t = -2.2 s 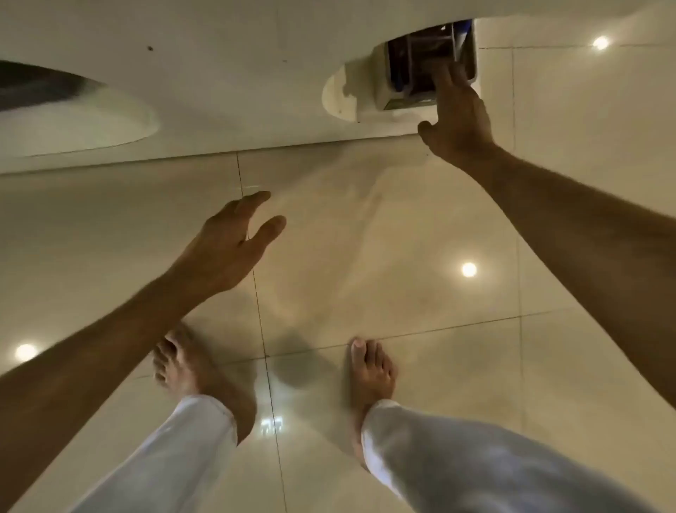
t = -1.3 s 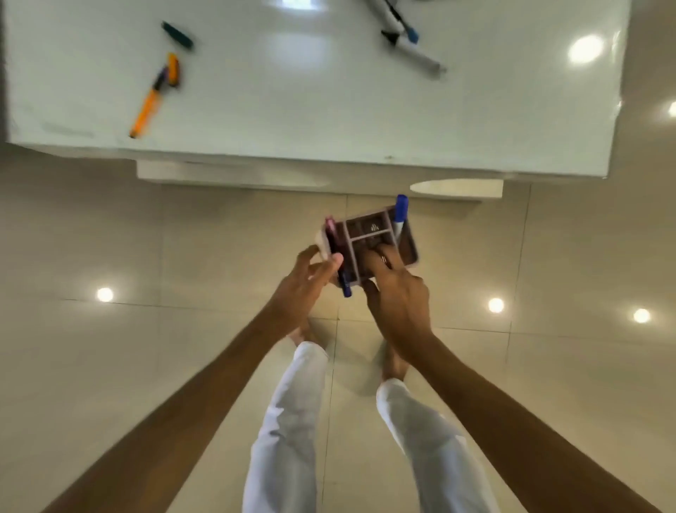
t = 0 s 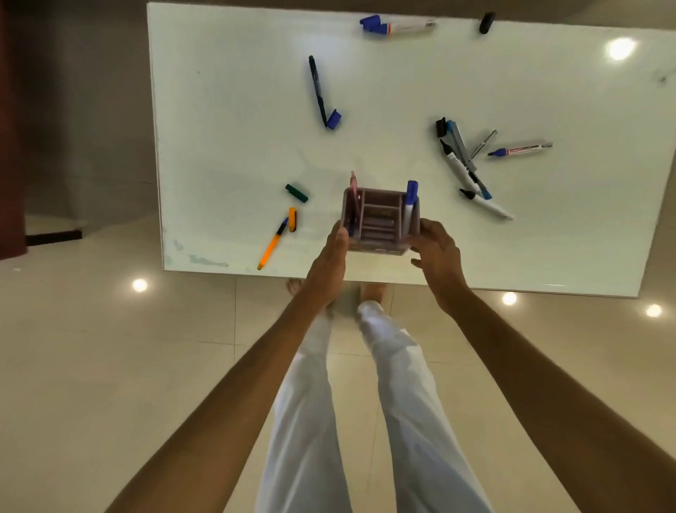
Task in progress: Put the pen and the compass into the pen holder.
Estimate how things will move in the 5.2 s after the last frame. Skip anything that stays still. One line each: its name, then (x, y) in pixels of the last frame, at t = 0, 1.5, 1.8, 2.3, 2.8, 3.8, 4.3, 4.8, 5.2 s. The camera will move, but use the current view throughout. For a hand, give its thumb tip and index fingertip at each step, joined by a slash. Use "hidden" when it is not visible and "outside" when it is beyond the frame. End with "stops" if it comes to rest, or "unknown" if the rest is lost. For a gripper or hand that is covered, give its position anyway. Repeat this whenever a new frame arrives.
pink compartmented pen holder: (380, 220) (379, 237) stops
orange pen: (272, 243) (265, 223) (290, 237) (357, 228) (350, 219) stops
orange pen cap: (293, 219) (300, 211) (312, 233) (373, 232) hidden hidden hidden hidden hidden
green pen cap: (297, 193) (297, 193) (297, 193) (297, 193) (297, 193) (252, 168) (286, 183) (308, 177) (324, 174)
thin black pen with green end: (318, 91) (318, 91) (318, 91) (318, 91) (318, 91) (317, 90) (375, 143) (416, 177) (396, 200)
left hand: (342, 231)/(355, 224) (233, 227)/(243, 226) (263, 232)/(274, 237) (290, 231)/(298, 231) (284, 213)/(276, 191) (249, 159)/(252, 153) (288, 174)/(285, 166) (325, 182)/(309, 165) (340, 176)/(328, 162)
right hand: (412, 236)/(411, 226) (288, 215)/(284, 210) (296, 237)/(294, 234) (361, 225)/(362, 235) (357, 201)/(377, 179) (333, 116)/(337, 109) (391, 165)/(393, 162) (421, 199)/(431, 194) (477, 163)/(479, 159)

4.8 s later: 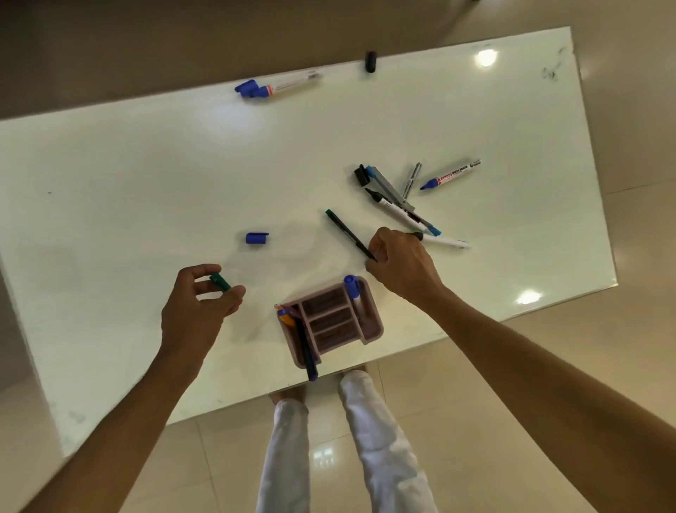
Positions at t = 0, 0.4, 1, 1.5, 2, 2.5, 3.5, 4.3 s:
green pen cap: (221, 282) (239, 273) (235, 271) (238, 267) (224, 281) (254, 248) stops
thin black pen with green end: (351, 235) (337, 265) stops
black-labelled white marker: (394, 209) (385, 203) (384, 230) (391, 225) stops
left hand: (243, 283)/(218, 267) (260, 270)/(240, 257) (253, 270)/(237, 257) (262, 269)/(235, 250) (247, 284)/(228, 273) (217, 276)/(222, 272) (241, 291)/(252, 293) (403, 391)/(399, 406)
right hand: (365, 260)/(373, 251) (409, 205)/(410, 200) (392, 232)/(397, 224) (391, 233)/(400, 225) (428, 268)/(424, 261) (451, 275)/(472, 258) (491, 385)/(474, 387) (427, 407)/(434, 412)

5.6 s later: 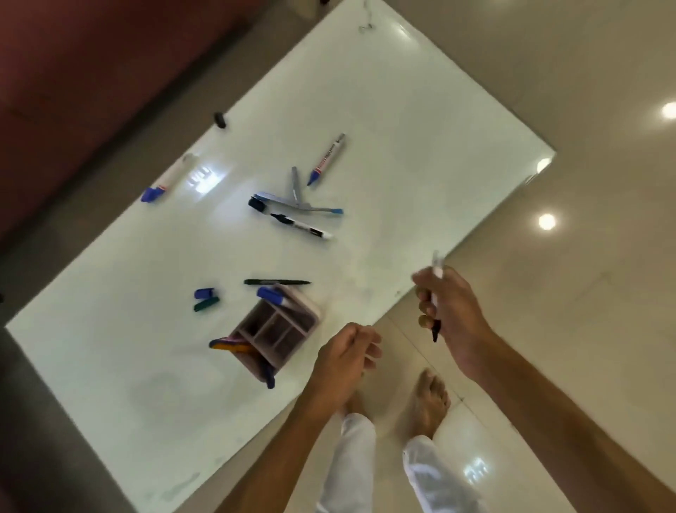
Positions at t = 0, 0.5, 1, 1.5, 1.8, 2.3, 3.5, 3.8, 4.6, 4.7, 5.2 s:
white marker with black tip: (436, 296) (317, 231) (352, 225) (332, 208) (249, 208) (219, 242) (221, 270) (260, 319) (245, 287) (251, 309) (265, 329)
black-labelled white marker: (301, 226) (294, 228) (303, 230) (291, 243) stops
black marker cap: (257, 204) (257, 204) (257, 204) (257, 204) (259, 210) (221, 261) (200, 335) (226, 363) (243, 275) (249, 292) (258, 334)
left hand: (369, 331)/(379, 344) (290, 389)/(299, 403) (286, 381)/(295, 388) (303, 342)/(312, 351) (283, 328)/(293, 332) (227, 342)/(241, 332) (209, 337)/(198, 324) (223, 355)/(244, 347) (138, 459)/(176, 434) (122, 468)/(162, 441) (155, 417)/(187, 398)
right hand: (418, 276)/(422, 280) (320, 241)/(324, 229) (332, 241)/(338, 243) (319, 215)/(322, 208) (265, 202)/(242, 195) (231, 278)/(221, 262) (213, 285)/(212, 281) (244, 335)/(238, 333) (235, 293)/(238, 293) (240, 310)/(244, 306) (256, 334)/(254, 326)

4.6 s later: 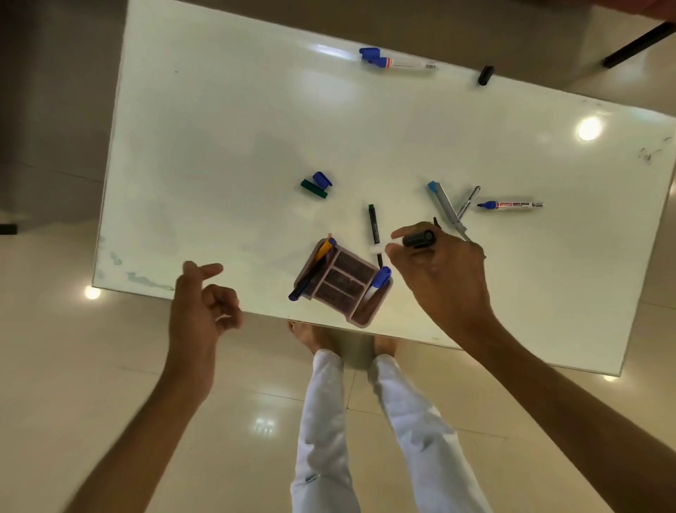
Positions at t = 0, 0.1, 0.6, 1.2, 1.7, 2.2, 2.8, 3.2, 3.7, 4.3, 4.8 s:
pink compartmented pen holder: (343, 282) (343, 282) (343, 282) (355, 270) stops
white marker with black tip: (401, 243) (380, 257) (354, 269) (351, 250) stops
black-labelled white marker: (435, 222) (435, 222) (435, 222) (440, 229) (442, 233) (517, 59) (437, 174) (423, 246) (383, 317) (366, 271) (370, 258)
black marker cap: (419, 239) (399, 250) (352, 271) (348, 249) stops
black marker cap: (486, 75) (486, 75) (486, 75) (486, 75) (486, 75) (484, 73) (414, 176) (342, 234) (346, 305) (381, 246) (357, 254)
left hand: (192, 264)/(223, 270) (173, 256)/(207, 262) (227, 245)/(257, 254) (305, 266)/(314, 258) (303, 266)/(313, 261) (309, 260)/(319, 258) (340, 218)/(331, 202) (361, 235)/(368, 225) (346, 280)/(350, 310) (235, 244)/(272, 264) (233, 237)/(273, 254)
right hand: (395, 241)/(396, 244) (378, 252)/(379, 251) (350, 269)/(349, 259) (412, 233)/(421, 216) (436, 242)/(440, 247) (492, 51)/(514, 52) (408, 171)/(418, 172) (417, 217)/(404, 244) (352, 302)/(359, 309) (369, 250)/(373, 265) (368, 254)/(368, 239)

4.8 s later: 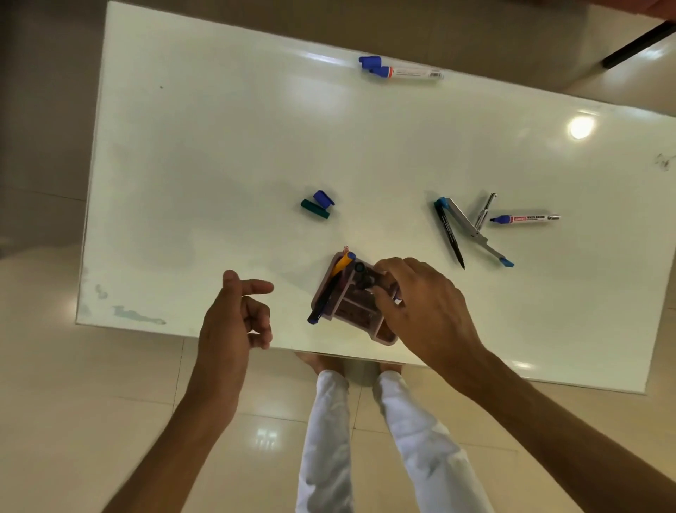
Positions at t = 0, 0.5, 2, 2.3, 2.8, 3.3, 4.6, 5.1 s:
blue marker cap: (323, 199) (323, 199) (397, 172) (373, 153) (467, 256) (433, 382) (409, 343) (445, 328)
white marker with blue tip: (525, 219) (525, 219) (525, 219) (518, 211) (511, 278) (502, 405) (432, 356) (417, 324)
left hand: (230, 274)/(276, 289) (266, 263)/(296, 281) (409, 174)/(401, 172) (362, 146)/(372, 152) (475, 269)/(467, 256) (456, 352)/(433, 399) (389, 283)/(404, 314) (288, 218)/(320, 228)
right hand: (379, 283)/(378, 265) (439, 288)/(433, 281) (525, 251)/(530, 232) (542, 222)/(541, 212) (512, 285)/(501, 274) (501, 404)/(480, 399) (433, 353)/(429, 352) (415, 329)/(415, 318)

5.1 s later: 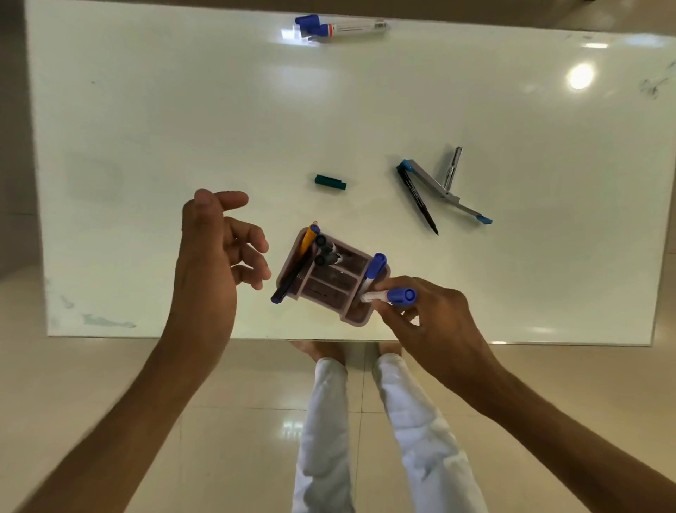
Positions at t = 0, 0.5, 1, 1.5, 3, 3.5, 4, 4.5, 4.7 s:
blue marker cap: (401, 296) (369, 264) (377, 281) stops
white marker with blue tip: (378, 296) (360, 289) (374, 284) (374, 285) (374, 285) (374, 285) (374, 285) (374, 285) hidden
blue marker cap: (307, 21) (307, 21) (307, 21) (307, 21) hidden (265, 231) (317, 209) (318, 238) (342, 270)
white marker with blue tip: (349, 27) (349, 27) (349, 27) (349, 27) (539, 194) (550, 208) (561, 222) (461, 267) (438, 292)
left hand: (199, 194)/(248, 203) (214, 198)/(265, 214) (221, 197)/(275, 217) (197, 178)/(247, 200) (358, 93)/(366, 129) (290, 200)/(304, 189) (371, 208)/(378, 193) (390, 240)/(398, 231) (398, 280)/(406, 268)
right hand: (377, 302)/(378, 290) (358, 275)/(365, 257) (377, 298)/(375, 274) (364, 211)/(351, 139) (542, 19)/(493, 68) (555, 224)/(543, 224) (564, 119)/(597, 154) (449, 257)/(426, 265) (431, 297)/(408, 292)

